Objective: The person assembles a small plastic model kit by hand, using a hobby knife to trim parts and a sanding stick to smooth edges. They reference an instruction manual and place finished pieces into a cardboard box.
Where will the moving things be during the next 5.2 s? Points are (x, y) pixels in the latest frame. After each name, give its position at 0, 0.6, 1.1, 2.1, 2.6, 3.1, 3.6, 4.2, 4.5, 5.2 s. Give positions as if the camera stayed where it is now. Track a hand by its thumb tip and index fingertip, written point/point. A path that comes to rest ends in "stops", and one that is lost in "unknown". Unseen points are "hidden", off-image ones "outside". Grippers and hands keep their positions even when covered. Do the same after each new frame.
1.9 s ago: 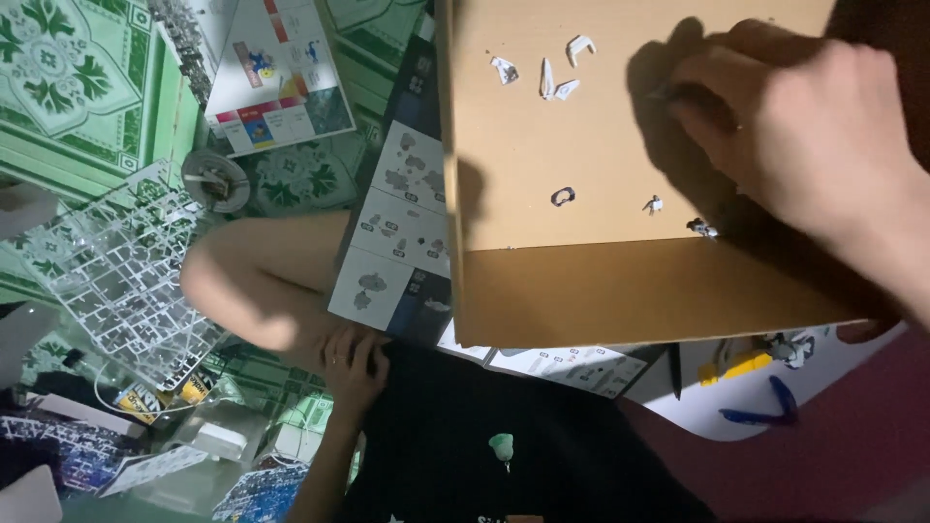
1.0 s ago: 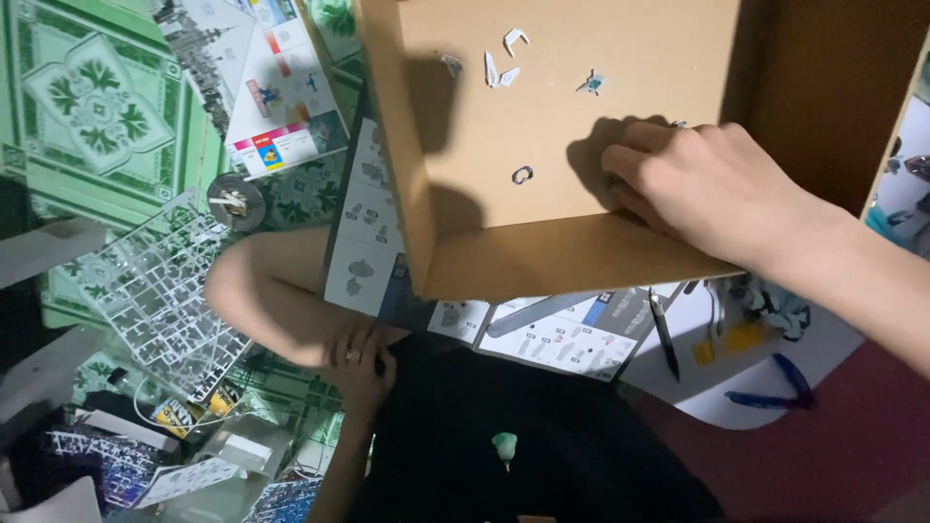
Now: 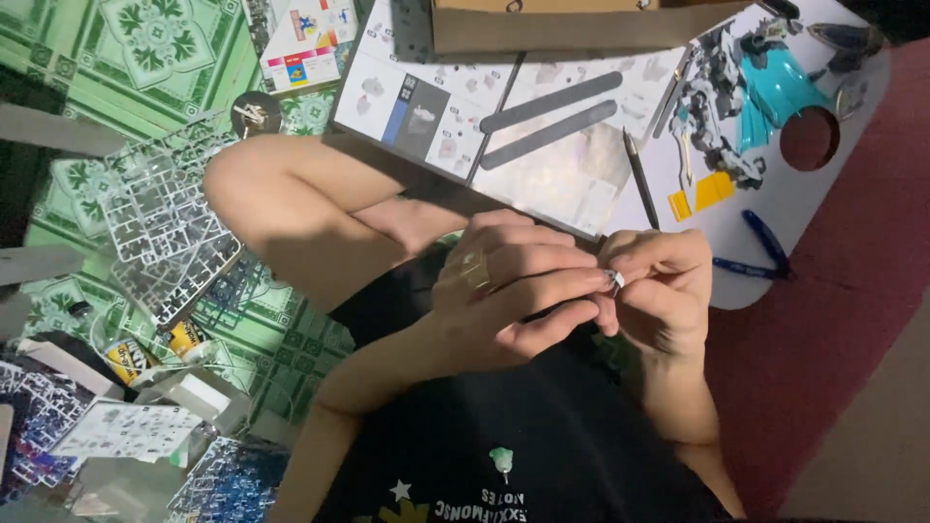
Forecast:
tiny white and teal model part: (616, 279) (607, 324) (608, 281) (584, 251) (589, 255) (592, 247) hidden hidden hidden (499, 162)
left hand: (611, 303)/(613, 281) (599, 331)/(595, 327) (593, 281)/(592, 272) (571, 249)/(581, 232) (563, 255)/(585, 236) (574, 248)/(589, 233) (566, 251)/(587, 240) (571, 239)/(589, 220) (588, 201)/(595, 174) (489, 168)/(487, 151)
right hand: (631, 292)/(625, 266) (609, 331)/(613, 311) (618, 288)/(622, 271) (586, 257)/(595, 236) (591, 254)/(598, 235) (599, 252)/(600, 234) (596, 254)/(596, 234) (584, 247)/(591, 233) (591, 230)/(590, 218) (604, 226)/(606, 205)

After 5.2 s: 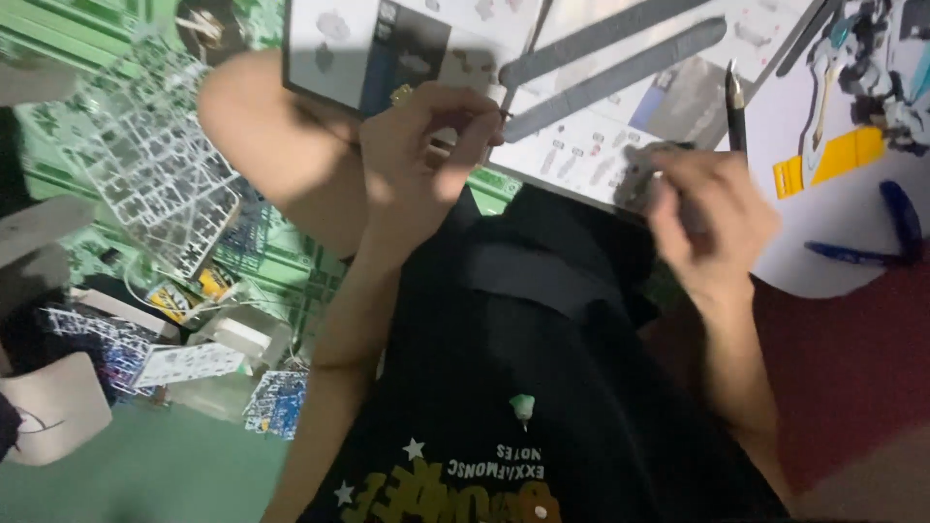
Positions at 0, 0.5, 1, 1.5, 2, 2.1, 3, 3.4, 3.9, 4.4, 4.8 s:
tiny white and teal model part: (507, 116) (605, 152) (590, 146) (584, 165) (647, 225) (654, 237) (652, 237) (662, 244) (666, 245) (673, 250) (664, 246)
black hobby knife: (737, 116) (737, 116) (729, 134) (767, 125) (748, 260) (741, 291) (729, 295) (767, 314) (771, 328) (781, 326) (779, 326)
left hand: (492, 129)/(487, 107) (584, 141)/(599, 148) (573, 140)/(575, 135) (567, 178)/(573, 159) (622, 254)/(623, 217) (623, 260)/(626, 222) (634, 274)/(624, 242) (656, 290)/(629, 249) (670, 290)/(645, 245) (668, 306)/(654, 255) (661, 297)/(642, 255)
right hand: (655, 184)/(659, 157) (650, 173)/(654, 164) (720, 139)/(734, 109) (773, 137)/(823, 83) (766, 338)/(776, 287) (772, 319)/(751, 296) (734, 330)/(716, 265) (740, 297)/(735, 258) (751, 336)/(736, 268) (751, 340)/(751, 292) (766, 337)/(750, 284)

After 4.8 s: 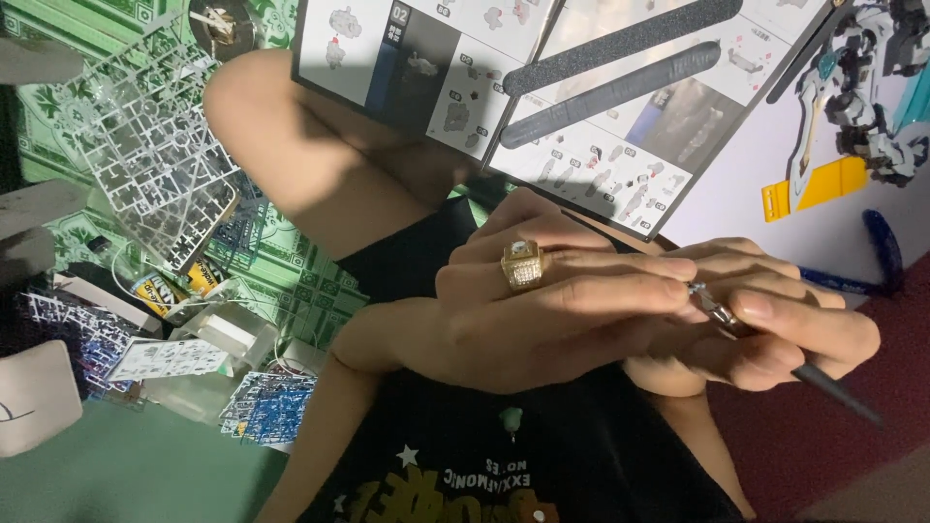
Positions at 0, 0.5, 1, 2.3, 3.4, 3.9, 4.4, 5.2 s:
tiny white and teal model part: (693, 288) (687, 290) (682, 286) (579, 232) (609, 153) hidden hidden hidden
black hobby knife: (792, 365) (783, 363) (773, 354) (725, 194) stops
dark grey sanding stick: (622, 44) (622, 44) (622, 44) (622, 44) (622, 44) (612, 90) (601, 95) (598, 102)
left hand: (684, 336)/(675, 298) (675, 342)/(679, 301) (658, 345)/(666, 300) (566, 239)/(561, 229) (552, 180)/(542, 166) (527, 135)/(517, 119) (525, 136)/(519, 127) (537, 139)/(532, 123)
right hand: (780, 376)/(763, 321) (762, 365)/(745, 331) (741, 312)/(726, 304) (768, 144)/(762, 114) (611, 159)/(613, 152) (588, 110)/(582, 106) (603, 114)/(601, 108) (589, 127)/(594, 132)

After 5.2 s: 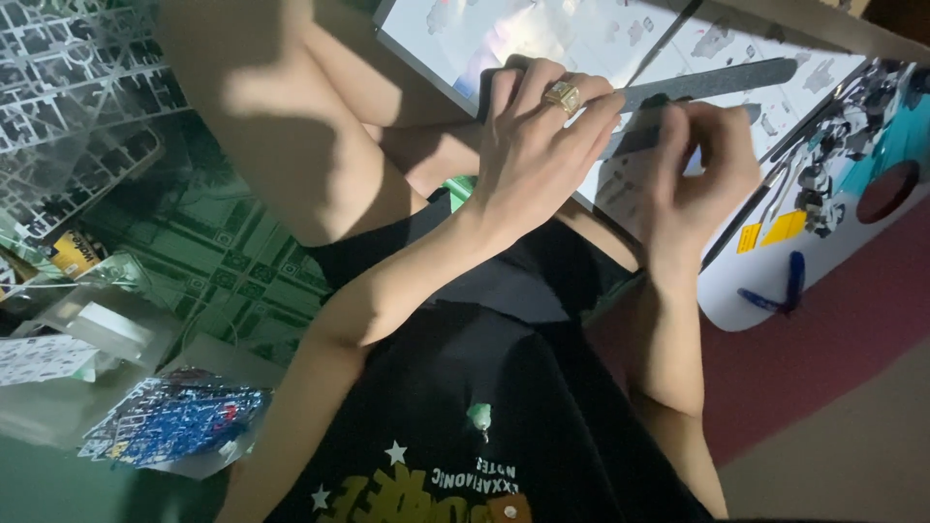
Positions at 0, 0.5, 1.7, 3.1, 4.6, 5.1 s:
tiny white and teal model part: hidden (718, 227) hidden (742, 94) (742, 149) (670, 72)
dark grey sanding stick: (690, 86) (694, 76) (697, 77) (728, 48) (717, 37) (711, 37)
left hand: (611, 109)/(618, 91) (680, 231)/(704, 221) (610, 108)/(616, 78) (641, 82)/(658, 52) (618, 84)/(637, 49) (625, 82)/(634, 47)
right hand: (668, 110)/(669, 116) (721, 230)/(702, 232) (663, 103)/(669, 90) (740, 101)/(751, 101) (753, 155)/(739, 169) (667, 82)/(675, 84)

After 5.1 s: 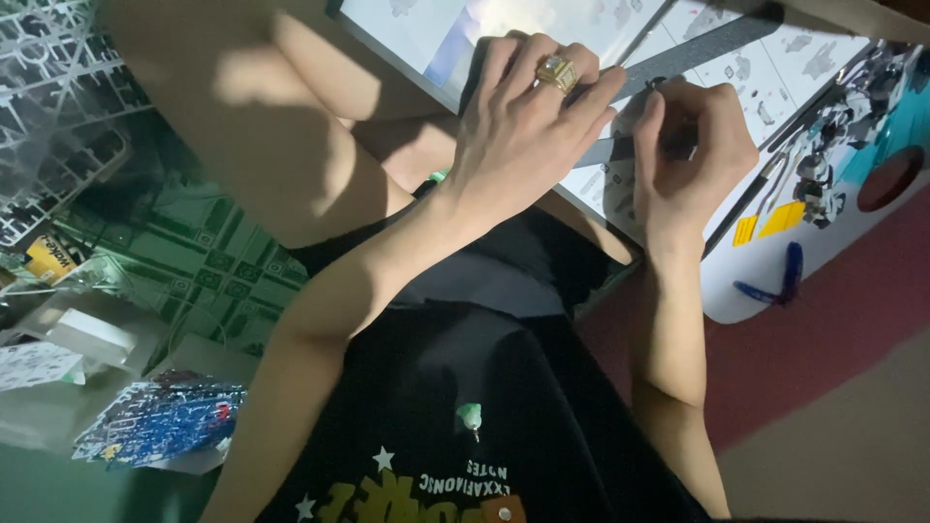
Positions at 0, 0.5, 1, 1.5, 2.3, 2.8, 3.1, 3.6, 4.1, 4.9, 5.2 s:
tiny white and teal model part: (651, 86) (639, 88) hidden hidden hidden hidden hidden (717, 228) hidden hidden hidden
dark grey sanding stick: (687, 55) (670, 57) (664, 59) (664, 57) (696, 50) (677, 51) (677, 51) (720, 10) (720, 10) (677, 44) (666, 30)
left hand: (605, 97)/(613, 63) (600, 96)/(602, 62) (594, 100)/(598, 67) (598, 100)/(600, 66) (604, 105)/(618, 67) (601, 96)/(607, 60) (597, 100)/(607, 61) (681, 209)/(713, 166) (702, 205)/(720, 187) (598, 87)/(591, 58) (599, 79)/(590, 42)
right hand: (648, 96)/(655, 98) (634, 96)/(645, 95) (630, 102)/(637, 98) (626, 99)/(636, 100) (625, 113)/(637, 104) (615, 106)/(626, 97) (618, 109)/(628, 99) (727, 222)/(715, 229) (697, 214)/(676, 194) (630, 84)/(640, 82) (616, 85)/(631, 79)

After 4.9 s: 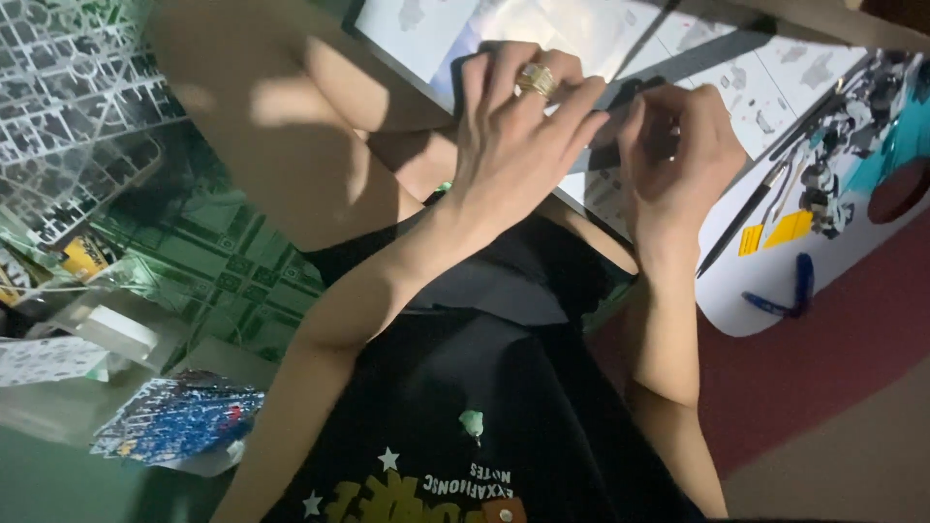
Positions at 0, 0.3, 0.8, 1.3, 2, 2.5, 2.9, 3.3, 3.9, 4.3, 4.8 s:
tiny white and teal model part: hidden hidden hidden hidden (723, 227) (704, 230) (691, 232) (705, 206) (671, 185) (649, 138) (628, 90)
dark grey sanding stick: (679, 67) (667, 53) (660, 51) (674, 47) (698, 16) (698, 16) (698, 16) (698, 16) (698, 16) (692, 50) (688, 45)
left hand: (601, 105)/(593, 77) (601, 98)/(592, 62) (602, 97)/(589, 63) (606, 92)/(595, 58) (679, 202)/(722, 158) (708, 211)/(722, 205) (707, 208)/(729, 189) (696, 209)/(727, 190) (650, 118)/(655, 118) (600, 110)/(603, 70) (598, 99)/(601, 68)
right hand: (634, 102)/(643, 102) (620, 103)/(634, 98) (621, 105)/(632, 97) (624, 103)/(642, 93) (733, 224)/(717, 230) (706, 226)/(678, 213) (700, 234)/(686, 233) (709, 214)/(672, 203) (681, 182)/(668, 197) (666, 126)/(672, 120) (624, 99)/(632, 94)

